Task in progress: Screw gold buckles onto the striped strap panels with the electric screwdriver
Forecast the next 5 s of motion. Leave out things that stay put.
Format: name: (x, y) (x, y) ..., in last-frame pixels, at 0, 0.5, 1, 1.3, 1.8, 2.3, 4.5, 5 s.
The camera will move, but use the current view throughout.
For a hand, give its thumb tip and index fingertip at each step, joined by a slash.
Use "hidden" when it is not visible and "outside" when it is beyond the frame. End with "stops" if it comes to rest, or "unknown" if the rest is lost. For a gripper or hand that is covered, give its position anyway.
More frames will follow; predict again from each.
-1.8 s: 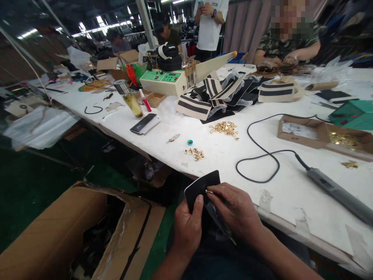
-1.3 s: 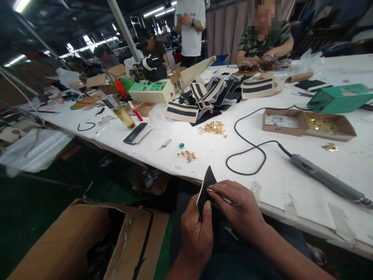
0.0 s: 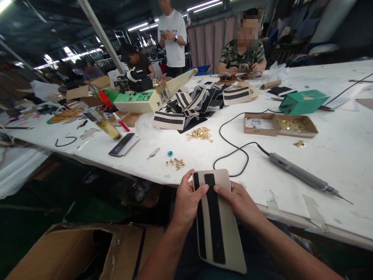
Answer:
beige and black striped strap panel: (217, 219) (219, 212) (222, 211) (223, 211) (222, 211) stops
left hand: (208, 184)/(195, 171) (210, 182)/(205, 171) (211, 179)/(212, 173) (211, 179)/(212, 174) (210, 178)/(205, 166) (213, 178)/(214, 173) stops
right hand: (215, 185)/(212, 190) (215, 182)/(217, 188) (216, 176)/(220, 180) (218, 177)/(220, 178) stops

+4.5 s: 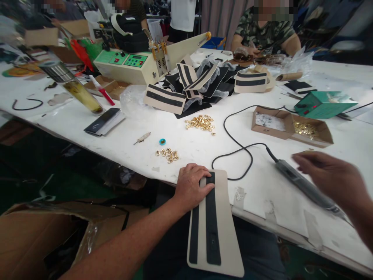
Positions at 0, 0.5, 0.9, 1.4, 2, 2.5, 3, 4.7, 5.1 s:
grey electric screwdriver: (304, 185) (304, 185) (304, 185) (304, 185) (304, 185) (293, 177) (309, 172) (241, 158) (239, 158)

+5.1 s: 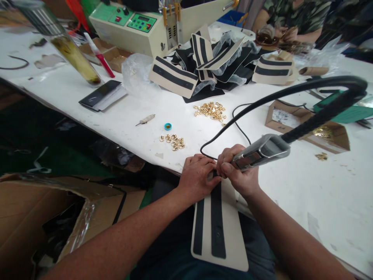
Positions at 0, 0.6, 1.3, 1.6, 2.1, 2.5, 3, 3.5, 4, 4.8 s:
beige and black striped strap panel: (218, 221) (220, 221) (219, 215) (218, 212) (219, 217) (194, 234) (170, 209) (171, 205) (173, 209) (193, 218)
grey electric screwdriver: (256, 154) (263, 157) (282, 137) (276, 151) (283, 164) stops
gold buckle: hidden hidden hidden hidden hidden outside (187, 236) (188, 232) (190, 237) hidden
gold buckle: hidden hidden hidden hidden hidden hidden (179, 148) (181, 150) (179, 152) (194, 203)
left hand: (219, 177)/(218, 171) (221, 179)/(219, 171) (220, 179)/(220, 172) (219, 178)/(219, 165) (220, 179)/(219, 165) (163, 220)/(180, 194) (157, 198)/(162, 192) (160, 195)/(164, 190) (162, 199)/(166, 190) (193, 216)/(193, 198)
right hand: (219, 165)/(228, 165) (225, 165)/(230, 168) (243, 148)/(242, 150) (273, 155)/(273, 148) (241, 222)/(226, 214) (217, 229)/(215, 231) (178, 151)/(177, 150) (183, 155)/(184, 155) (182, 158)/(182, 160) (200, 208)/(198, 209)

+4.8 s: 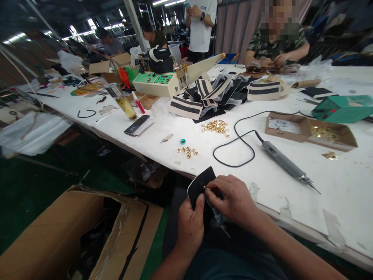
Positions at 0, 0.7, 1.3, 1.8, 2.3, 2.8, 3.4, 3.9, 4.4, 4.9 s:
beige and black striped strap panel: (205, 198) (213, 198) (214, 200) (219, 201) (236, 219) (233, 212) (235, 214) (237, 220) stops
gold buckle: (205, 187) (215, 189) (215, 190) hidden hidden hidden hidden hidden hidden hidden
round gold backing plate: hidden hidden hidden hidden (234, 247) (235, 240) (237, 239) (236, 240) (238, 237) (236, 237)
left hand: (204, 193)/(205, 187) (212, 196)/(213, 190) (217, 208)/(217, 195) (233, 229)/(218, 192) (225, 182)/(217, 171) (227, 179)/(221, 170) (229, 179)/(226, 171) (228, 183)/(227, 175) (227, 184)/(226, 176) (226, 182)/(227, 170)
right hand: (209, 191)/(208, 192) (219, 191)/(219, 195) (219, 193)/(216, 194) (222, 211)/(219, 195) (236, 182)/(230, 184) (232, 180)/(230, 184) (233, 179)/(233, 186) (233, 182)/(235, 185) (234, 183)/(236, 183) (234, 182)/(235, 182)

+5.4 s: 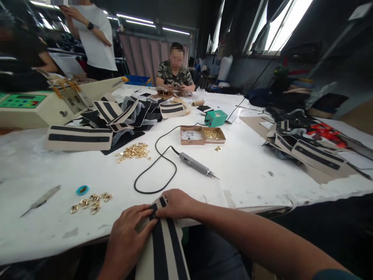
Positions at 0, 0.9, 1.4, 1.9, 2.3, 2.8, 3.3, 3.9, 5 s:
beige and black striped strap panel: (163, 247) (162, 258) (165, 275) (165, 277) outside outside (166, 279) (165, 275) outside
grey electric screwdriver: (195, 164) (195, 164) (195, 164) (195, 164) (195, 164) (195, 164) (195, 164) (195, 164) (153, 192)
left hand: (152, 220)/(151, 213) (152, 222)/(152, 215) (154, 229)/(152, 219) stops
right hand: (157, 214)/(159, 212) (235, 154)/(236, 155) unknown

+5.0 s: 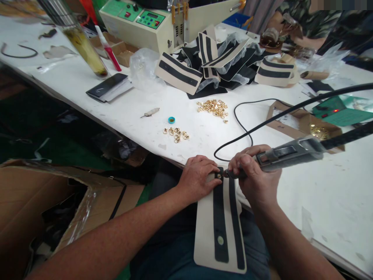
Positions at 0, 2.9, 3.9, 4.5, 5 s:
beige and black striped strap panel: (220, 221) (220, 222) (215, 205) (263, 183) (226, 175)
grey electric screwdriver: (280, 158) (261, 167) (287, 158) (291, 165) (291, 165)
gold buckle: hidden hidden hidden (246, 218) (232, 188)
round gold backing plate: (220, 240) (222, 238) (212, 230) hidden hidden
left hand: (220, 181)/(221, 173) (221, 182)/(219, 175) (194, 180)/(220, 172) (241, 189)/(241, 180) (226, 174)/(225, 174)
right hand: (240, 155)/(248, 158) (225, 169)/(232, 170) (281, 170)/(286, 155) (293, 191)/(270, 195) (239, 194)/(241, 186)

